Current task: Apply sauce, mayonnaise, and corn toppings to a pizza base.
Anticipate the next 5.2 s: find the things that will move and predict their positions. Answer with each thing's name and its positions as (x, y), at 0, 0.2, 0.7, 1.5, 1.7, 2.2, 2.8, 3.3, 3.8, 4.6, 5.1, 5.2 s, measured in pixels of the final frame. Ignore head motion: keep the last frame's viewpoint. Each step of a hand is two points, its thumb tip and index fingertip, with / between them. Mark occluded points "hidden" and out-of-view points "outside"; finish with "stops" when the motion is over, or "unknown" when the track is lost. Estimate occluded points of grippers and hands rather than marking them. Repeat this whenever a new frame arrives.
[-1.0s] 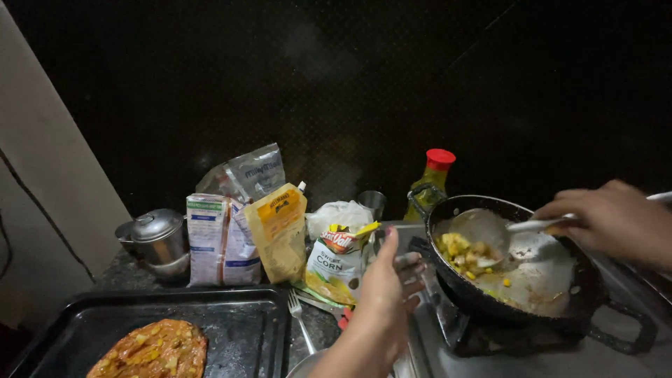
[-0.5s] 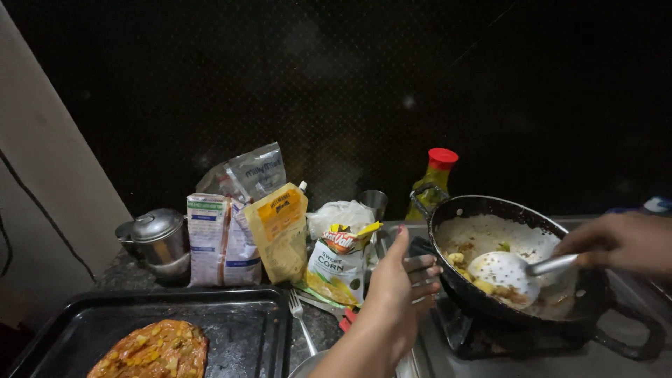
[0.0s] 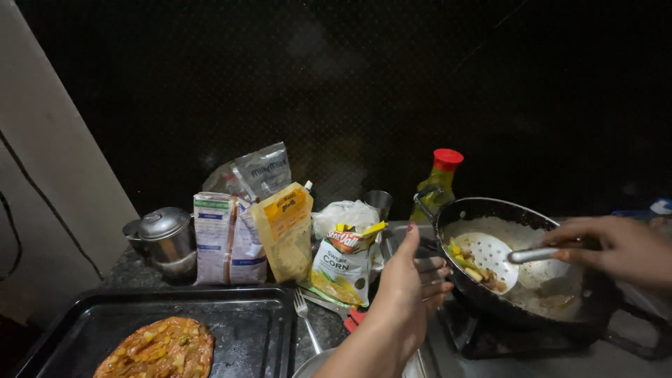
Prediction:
slotted metal spoon: (502, 259) (502, 258) (524, 238) (377, 346) (371, 343) (445, 266) (490, 234) (513, 238) (512, 268) (509, 246) (420, 287) (408, 301)
sauteed corn and vegetable mix: (468, 265) (466, 260) (487, 233) (361, 369) outside stops
left hand: (409, 231)/(444, 265) (409, 231)/(444, 265) (379, 237)/(411, 261) (305, 309)/(333, 312) (305, 308)/(334, 313) (314, 280)/(342, 282) (423, 245)/(449, 263) (431, 240)/(454, 261) (430, 237)/(454, 260) (418, 239)/(440, 255) (329, 271)/(358, 280) (325, 280)/(355, 291)
right hand: (554, 259)/(545, 251) (550, 260)/(543, 254) (579, 245)/(562, 239) (428, 342)/(411, 324) (418, 348)/(403, 323) (518, 264)/(508, 252) (565, 249)/(540, 222) (593, 238)/(568, 220) (574, 263)/(557, 257) (569, 251)/(551, 246) (481, 283)/(469, 271) (473, 290)/(459, 274)

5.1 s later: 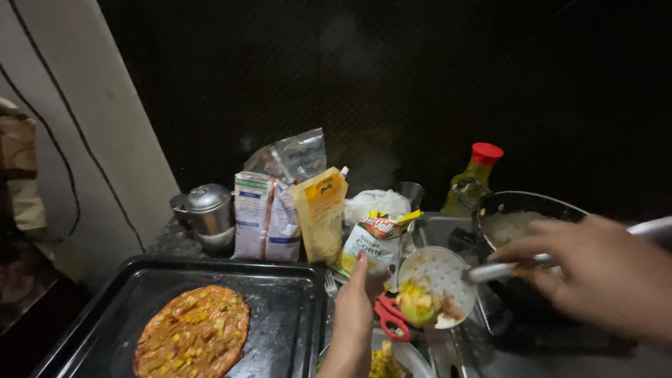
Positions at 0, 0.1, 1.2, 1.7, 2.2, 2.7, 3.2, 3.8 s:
slotted metal spoon: (454, 280) (440, 292) (584, 227) (570, 260) (594, 237) (583, 256) (556, 269) (551, 266)
left hand: (360, 259)/(386, 271) (355, 268)/(383, 281) (429, 239)/(454, 256) (465, 240)/(482, 268) (468, 241)/(486, 266) (473, 238)/(492, 266) stops
right hand: (519, 280)/(505, 268) (510, 286)/(494, 270) (639, 222)/(638, 213) (643, 251)/(609, 230) (667, 243)/(639, 221) (668, 251)/(647, 242) (634, 267)/(606, 258) (625, 272)/(600, 262)

